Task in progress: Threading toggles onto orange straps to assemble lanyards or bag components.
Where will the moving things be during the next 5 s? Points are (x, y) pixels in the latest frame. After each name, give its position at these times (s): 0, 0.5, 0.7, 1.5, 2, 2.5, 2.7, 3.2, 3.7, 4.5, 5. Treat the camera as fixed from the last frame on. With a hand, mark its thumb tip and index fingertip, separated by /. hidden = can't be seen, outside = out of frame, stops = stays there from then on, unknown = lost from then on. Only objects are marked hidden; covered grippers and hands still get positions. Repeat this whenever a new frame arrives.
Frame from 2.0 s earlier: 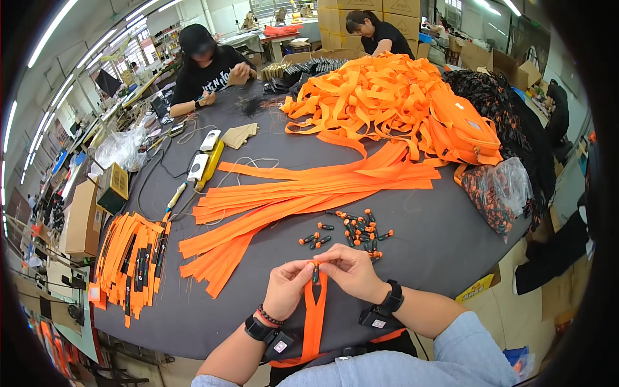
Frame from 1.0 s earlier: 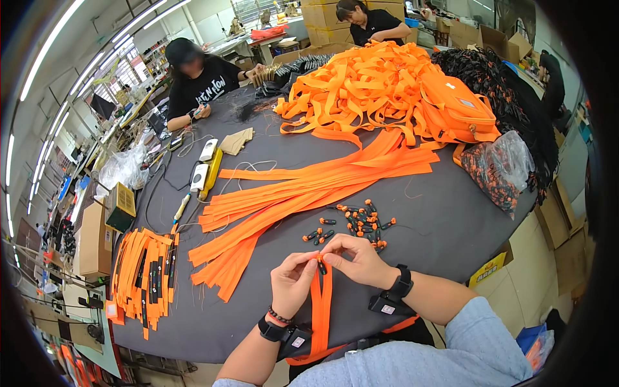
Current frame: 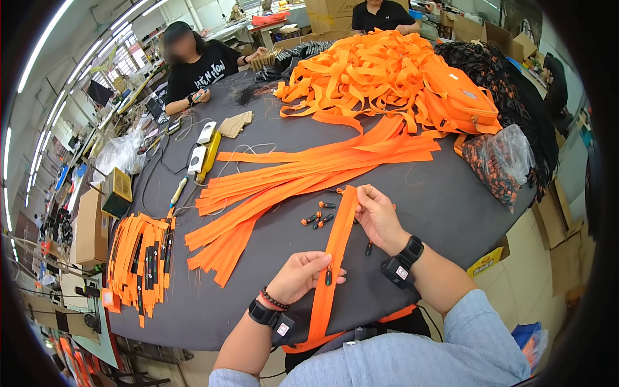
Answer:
orange zipper strap: (317, 329) (314, 333) (323, 330) (255, 278) (262, 294) (237, 306) (237, 302) (235, 303) (242, 301) (252, 308) (246, 308)
black and orange toggle: (329, 277) (306, 251) (289, 262) (228, 299) (198, 314) stops
black and orange toggle: hidden hidden hidden hidden hidden hidden hidden hidden hidden (382, 209) (319, 247)
left hand: (326, 258)/(338, 261) (298, 237)/(303, 232) (311, 243)/(316, 241) (121, 296)/(124, 283) (156, 311)/(152, 312) (317, 246)/(314, 239) (319, 248)/(318, 247) (322, 250)/(324, 252) (303, 245)/(311, 243) (306, 243)/(312, 238) (313, 246)/(310, 234)
right hand: (361, 188)/(358, 194) (316, 259)/(300, 256) (315, 253)/(305, 257) (343, 257)/(331, 264) (335, 236)/(334, 235) (329, 242)/(325, 239) (330, 245)/(326, 241) (331, 251)/(332, 248) (327, 246)/(328, 244) (390, 211)/(389, 202) (331, 248)/(321, 243)

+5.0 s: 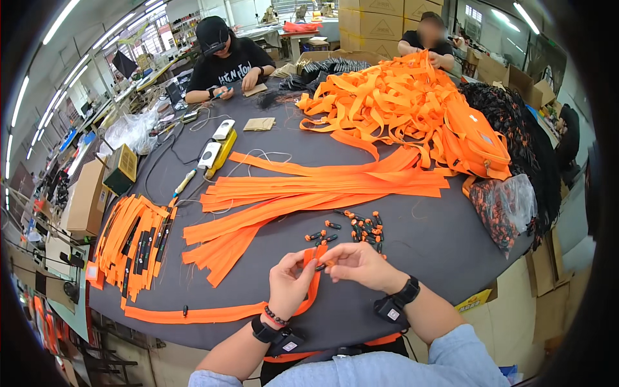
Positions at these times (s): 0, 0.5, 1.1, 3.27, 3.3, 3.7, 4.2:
orange zipper strap: (237, 313) (237, 313) (240, 312) (250, 305) stops
black and orange toggle: (322, 265) (328, 263) (332, 263) (328, 270) (328, 271) (329, 270) (331, 275)
left hand: (315, 263)/(313, 250) (320, 266)/(321, 254) (326, 268)/(326, 259) (320, 267)/(327, 260) stops
right hand: (334, 268)/(324, 261) (336, 261)/(333, 250) (335, 265)/(331, 254) (336, 266)/(330, 254) (335, 266)/(329, 254) (336, 266)/(329, 256) (335, 264)/(331, 260)

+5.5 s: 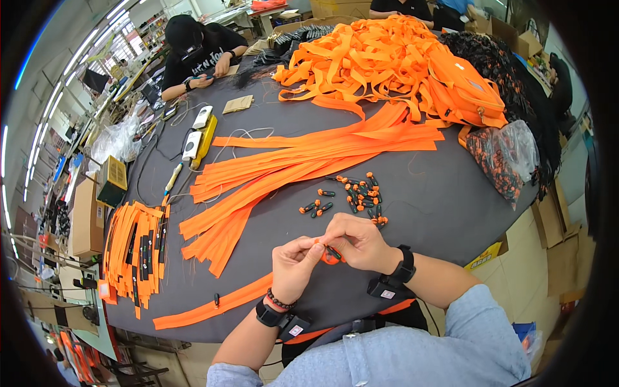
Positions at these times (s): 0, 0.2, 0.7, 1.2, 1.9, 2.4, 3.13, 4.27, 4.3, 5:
orange zipper strap: (254, 289) (254, 290) (254, 289) (306, 272) (357, 332) hidden hidden hidden hidden hidden
black and orange toggle: (217, 300) (217, 300) (217, 300) (247, 321) (282, 341) hidden hidden hidden hidden hidden
black and orange toggle: (332, 252) (327, 246) (331, 249) (325, 266) (365, 335) hidden hidden hidden hidden hidden
orange zipper strap: hidden hidden hidden hidden hidden hidden (347, 207) (248, 274) (249, 274) (255, 275)
left hand: (319, 247)/(324, 240) (315, 245)/(319, 238) (325, 248)/(326, 241) (323, 262)/(323, 257) (249, 355)/(245, 346) (244, 231)/(238, 220) (287, 297)/(286, 285) (317, 235)/(317, 235) (317, 235)/(317, 235) (305, 236)/(312, 243)
right hand: (328, 242)/(324, 240) (329, 235)/(323, 232) (330, 237)/(330, 238) (419, 148)/(411, 148) (466, 280)/(468, 277) (393, 190)/(380, 191) (359, 177)/(342, 176) (325, 230)/(321, 226) (325, 231)/(321, 228) (322, 245)/(322, 244)

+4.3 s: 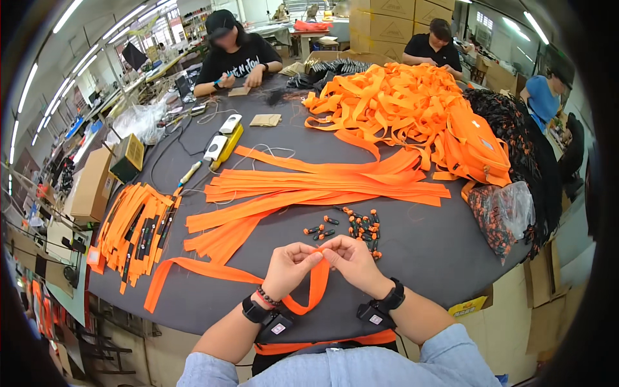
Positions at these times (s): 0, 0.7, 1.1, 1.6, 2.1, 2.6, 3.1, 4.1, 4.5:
black and orange toggle: hidden hidden hidden hidden (360, 223) (330, 250) (328, 252) (306, 241) (320, 256)
left hand: (317, 254)/(317, 255) (306, 254)/(311, 261) (318, 262)/(322, 255) (316, 252)/(321, 248) (312, 249)/(316, 245) (318, 254)/(320, 247) (320, 255)/(322, 248) (295, 239)/(304, 237) (310, 250)/(317, 248)
right hand: (325, 252)/(322, 249) (320, 264)/(320, 263) (343, 232)/(345, 231) (375, 214)/(379, 211) (367, 208)/(358, 208) (333, 249)/(331, 240) (332, 250)/(325, 242) (342, 240)/(335, 243) (330, 253)/(329, 255)

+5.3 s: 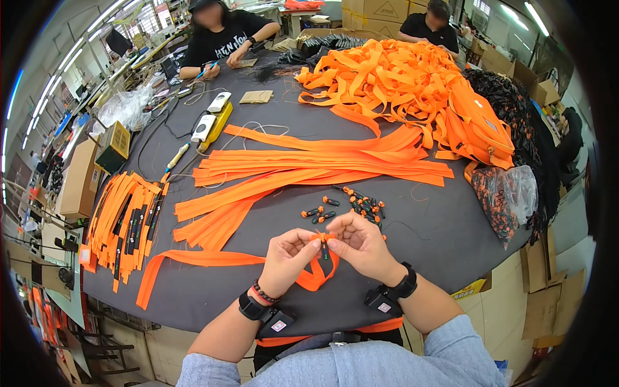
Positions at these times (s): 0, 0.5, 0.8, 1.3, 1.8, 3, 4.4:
orange zipper strap: (247, 258) (248, 259) (250, 258) (245, 260) (245, 259) (244, 260) (249, 271)
black and orange toggle: (325, 248) (323, 247) (322, 247) (317, 248) (324, 248) (322, 248) (336, 266)
left hand: (317, 244)/(321, 241) (315, 243)/(321, 235) (315, 242)/(322, 235) (312, 243)/(319, 237) (318, 243)/(323, 236) (316, 246)/(318, 239) (331, 259)/(337, 263)
right hand: (332, 243)/(328, 234) (331, 242)/(323, 230) (332, 245)/(324, 230) (326, 248)/(318, 233) (332, 245)/(325, 230) (328, 240)/(326, 237) (344, 209)/(337, 213)

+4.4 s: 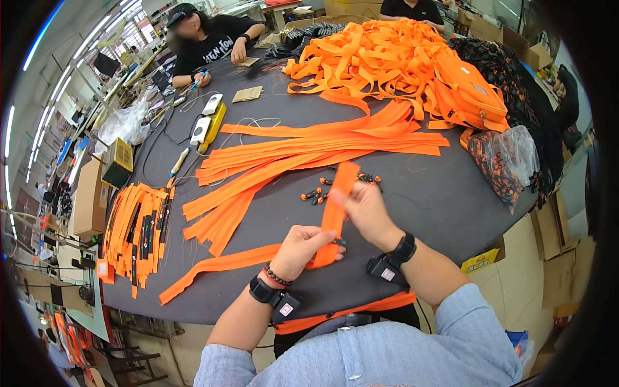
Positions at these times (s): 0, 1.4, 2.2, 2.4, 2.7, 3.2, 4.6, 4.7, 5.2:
orange zipper strap: (256, 255) (231, 259) (254, 241) (261, 240) (262, 241) (256, 242) (246, 244) stops
black and orange toggle: (339, 242) (204, 274) stops
black and orange toggle: hidden hidden hidden hidden hidden (371, 183) (332, 220) (327, 214) (331, 211)
left hand: (333, 236)/(341, 240) (311, 226)/(303, 203) (316, 215)/(320, 230) (302, 212)/(313, 222) (315, 214)/(320, 212) (318, 214)/(324, 211) (320, 212)/(318, 207) (321, 212)/(320, 208) (326, 216)/(326, 209)
right hand: (340, 186)/(335, 191) (344, 197)/(341, 203) (326, 222)/(331, 221) (323, 227)/(330, 225) (346, 185)/(351, 184) (375, 182)/(377, 177) (338, 215)/(333, 208) (335, 214)/(331, 209) (335, 207)/(330, 200)

